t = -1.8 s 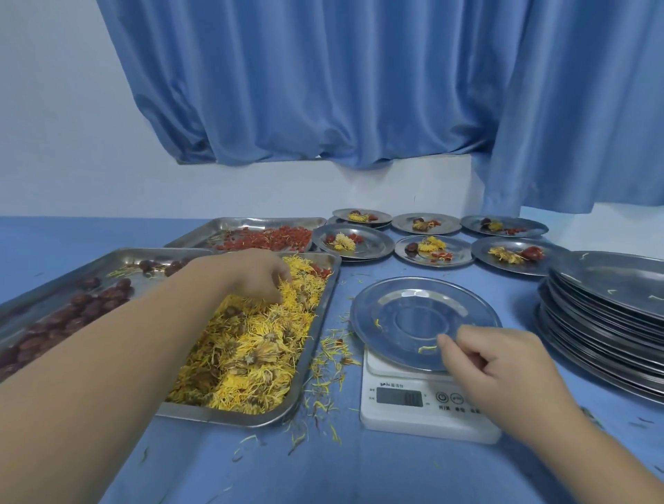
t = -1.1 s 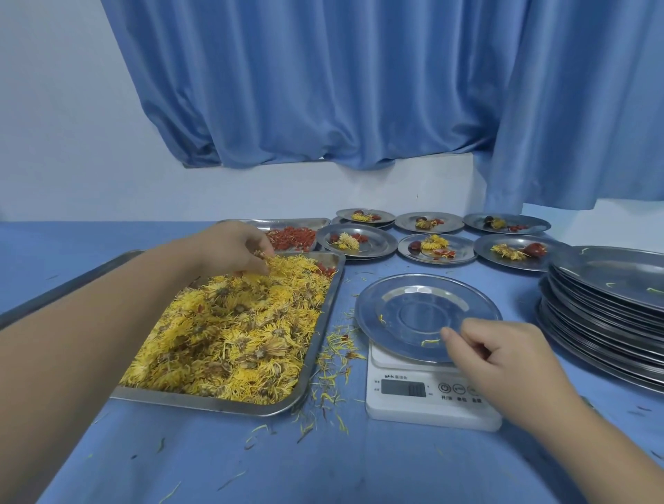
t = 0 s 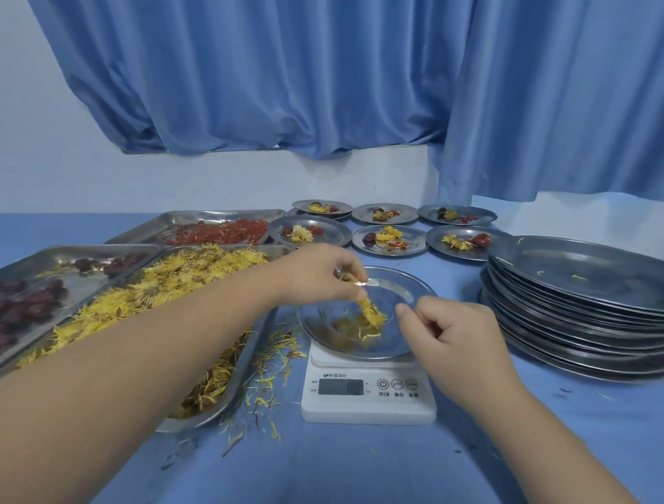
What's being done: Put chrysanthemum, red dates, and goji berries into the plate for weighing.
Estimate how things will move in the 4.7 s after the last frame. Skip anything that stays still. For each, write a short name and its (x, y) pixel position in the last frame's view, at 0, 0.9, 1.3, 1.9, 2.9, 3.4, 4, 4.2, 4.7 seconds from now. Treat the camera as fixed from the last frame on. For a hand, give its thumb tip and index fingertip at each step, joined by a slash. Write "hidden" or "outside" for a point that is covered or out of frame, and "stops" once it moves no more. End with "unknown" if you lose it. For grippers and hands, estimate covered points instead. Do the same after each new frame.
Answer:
red date: hidden hidden hidden hidden (186, 274) (327, 318) stops
left hand: (368, 291)/(368, 284) (182, 226)/(194, 240) (75, 247)/(82, 258) (35, 322)/(50, 311) (193, 265)/(204, 246) (329, 294)/(339, 281) (261, 225)/(267, 224) (215, 195)/(222, 199) (231, 220)/(227, 225)
right hand: (398, 308)/(441, 341) (236, 311)/(240, 315) (237, 327)/(232, 325) (248, 325)/(240, 326) (321, 266)/(304, 271) (393, 251)/(382, 245) (338, 210)/(327, 216) (331, 202)/(326, 211) (350, 206)/(344, 213)

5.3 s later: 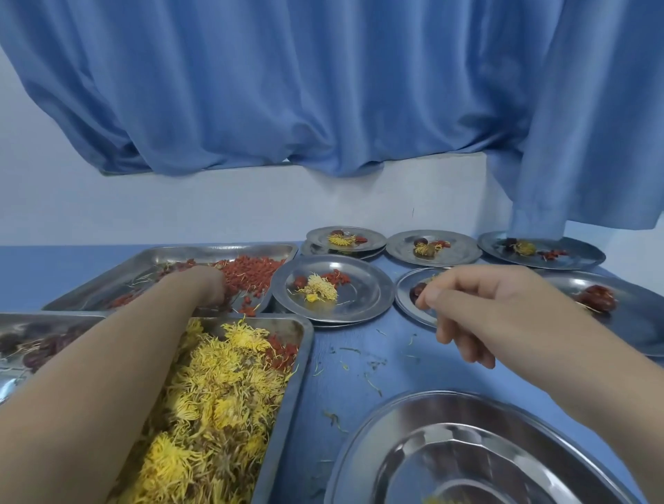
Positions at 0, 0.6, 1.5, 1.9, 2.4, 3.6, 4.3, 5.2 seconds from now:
pinch of red goji berries: hidden hidden hidden (223, 288) (256, 294) (464, 468) (466, 479) (466, 479)
left hand: (215, 297)/(214, 302) (220, 293)/(216, 301) (209, 305)/(219, 301) (214, 297)/(219, 287) (260, 304)/(264, 291) (474, 428)/(478, 417) (458, 435)/(458, 423) (314, 453)/(346, 433)
right hand: (424, 292)/(415, 305) (424, 290)/(414, 306) (430, 289)/(420, 305) (428, 287)/(421, 305) (430, 270)/(421, 291) outside outside outside

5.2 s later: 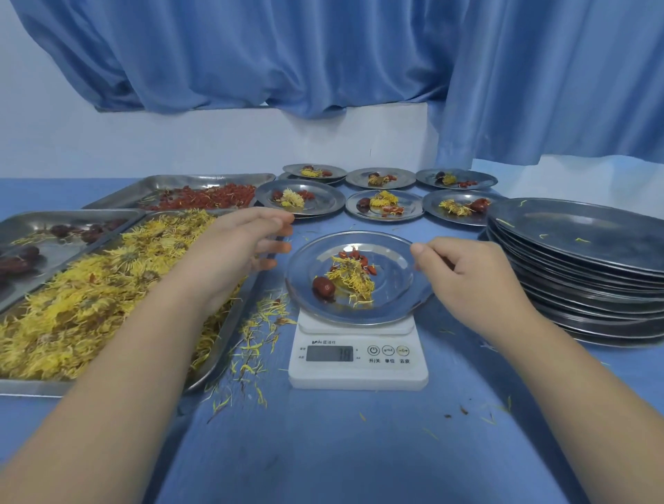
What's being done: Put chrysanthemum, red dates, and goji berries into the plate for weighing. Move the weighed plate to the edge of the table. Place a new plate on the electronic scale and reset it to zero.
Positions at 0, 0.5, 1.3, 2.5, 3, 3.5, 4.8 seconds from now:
small round steel plate: (359, 276) (364, 277) (359, 242) hidden hidden (370, 171) (369, 170)
bunch of yellow chrysanthemum: (352, 279) (352, 279) (351, 243) hidden hidden (366, 172) (363, 172)
red date: (324, 288) (324, 288) (321, 244) hidden hidden (352, 172) (351, 171)
pinch of red goji berries: (357, 259) (357, 259) (358, 228) hidden hidden (378, 169) (376, 169)
left hand: (280, 220)/(296, 218) (272, 224)/(283, 227) (240, 177)/(261, 177) (205, 116)/(251, 118) (198, 123)/(248, 121) (202, 125)/(248, 120) (267, 202)/(304, 195)
right hand: (417, 243)/(427, 275) (427, 258)/(441, 275) (422, 253)/(428, 243) unknown

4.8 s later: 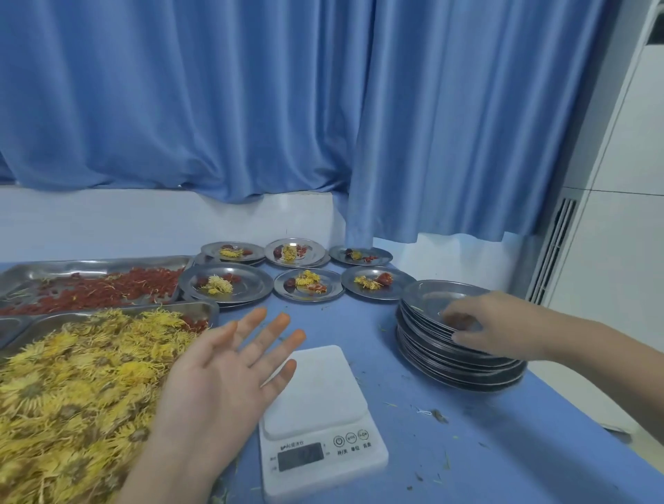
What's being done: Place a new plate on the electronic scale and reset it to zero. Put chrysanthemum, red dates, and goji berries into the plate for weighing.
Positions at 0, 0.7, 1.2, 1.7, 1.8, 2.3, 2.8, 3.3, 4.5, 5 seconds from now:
large round steel plate: (448, 303) (450, 305) (450, 306) (339, 349) (321, 362) (310, 369) stops
left hand: (242, 322)/(269, 307) (239, 346)/(268, 332) (207, 341)/(235, 327) (143, 352)/(167, 334) (141, 351)/(165, 334) (152, 347)/(181, 331) (168, 346)/(194, 333) (200, 346)/(226, 335) (254, 364)/(277, 354) (120, 339)/(138, 332)
right hand: (453, 337)/(445, 329) (449, 333)/(449, 317) (470, 310)/(492, 314) (385, 381)/(377, 392) (366, 394)/(358, 408) (357, 398)/(342, 412) (373, 424)/(385, 435) (366, 469)/(366, 443) (379, 397)/(372, 399) (348, 365)/(331, 370)

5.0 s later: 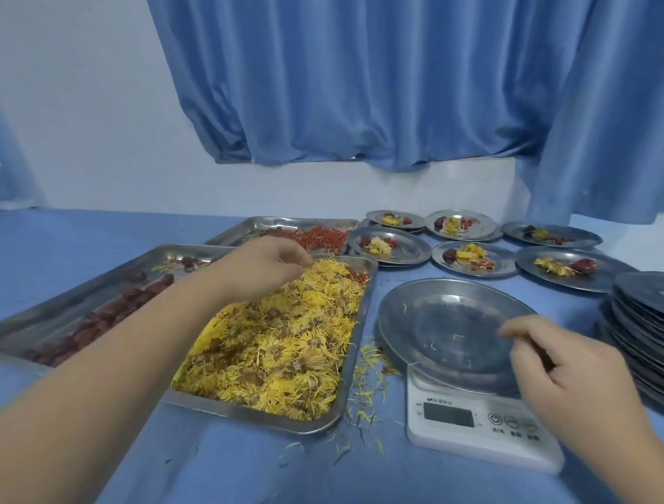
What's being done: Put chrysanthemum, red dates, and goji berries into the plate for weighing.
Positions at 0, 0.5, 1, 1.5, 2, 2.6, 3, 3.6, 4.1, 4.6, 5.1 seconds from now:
bunch of yellow chrysanthemum: hidden hidden hidden (261, 296) (417, 282) (446, 321) (437, 324) stops
left hand: (307, 267)/(319, 264) (312, 276)/(321, 263) (280, 291)/(274, 302) (271, 280)/(271, 286) (420, 273)/(425, 279) (460, 271)/(446, 286) (422, 284)/(431, 289) (201, 251)/(205, 255) (158, 288)/(172, 283) (164, 300)/(167, 305) (207, 268)/(212, 272)
right hand: (520, 341)/(496, 340) (506, 352)/(483, 354) (509, 365)/(485, 360) (513, 358)/(487, 355) (550, 331)/(526, 330) (540, 333)/(515, 335) (495, 358)/(465, 354) (346, 337)/(332, 340) (336, 352)/(321, 353) (345, 349)/(331, 352) (380, 325)/(356, 332)

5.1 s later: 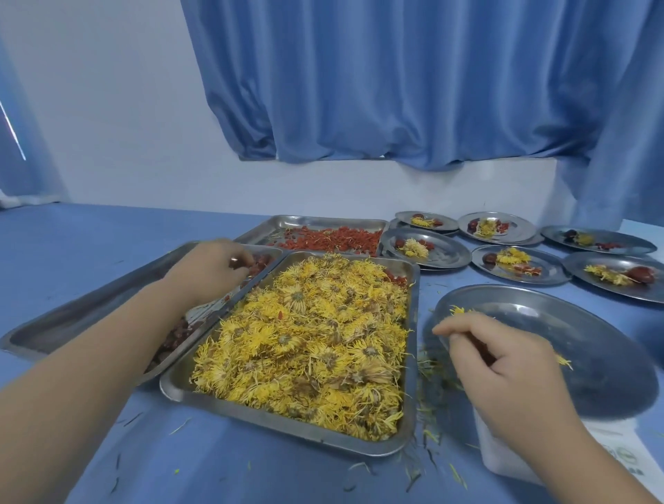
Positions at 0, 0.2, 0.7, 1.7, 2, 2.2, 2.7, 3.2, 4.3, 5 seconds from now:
red date: (238, 262) (321, 269) (475, 325) (468, 339) stops
pinch of red goji berries: hidden hidden hidden hidden hidden hidden hidden (340, 235) (517, 280) (547, 320)
left hand: (245, 268)/(251, 272) (335, 279)/(343, 273) (512, 335)/(506, 325) (333, 229)/(329, 236) (335, 239)/(330, 244) (328, 253)/(320, 247) (318, 247)/(322, 253) (331, 240)/(336, 237) (501, 281)/(513, 272) (499, 260)/(507, 255)
right hand: (453, 337)/(430, 344) (511, 309)/(492, 308) (581, 305)/(568, 287) (505, 250)/(505, 263) (503, 257)/(499, 266) (502, 258)/(495, 264) (505, 256)/(502, 266) (512, 251)/(508, 262) (623, 285)/(614, 282) (645, 342)/(637, 344)

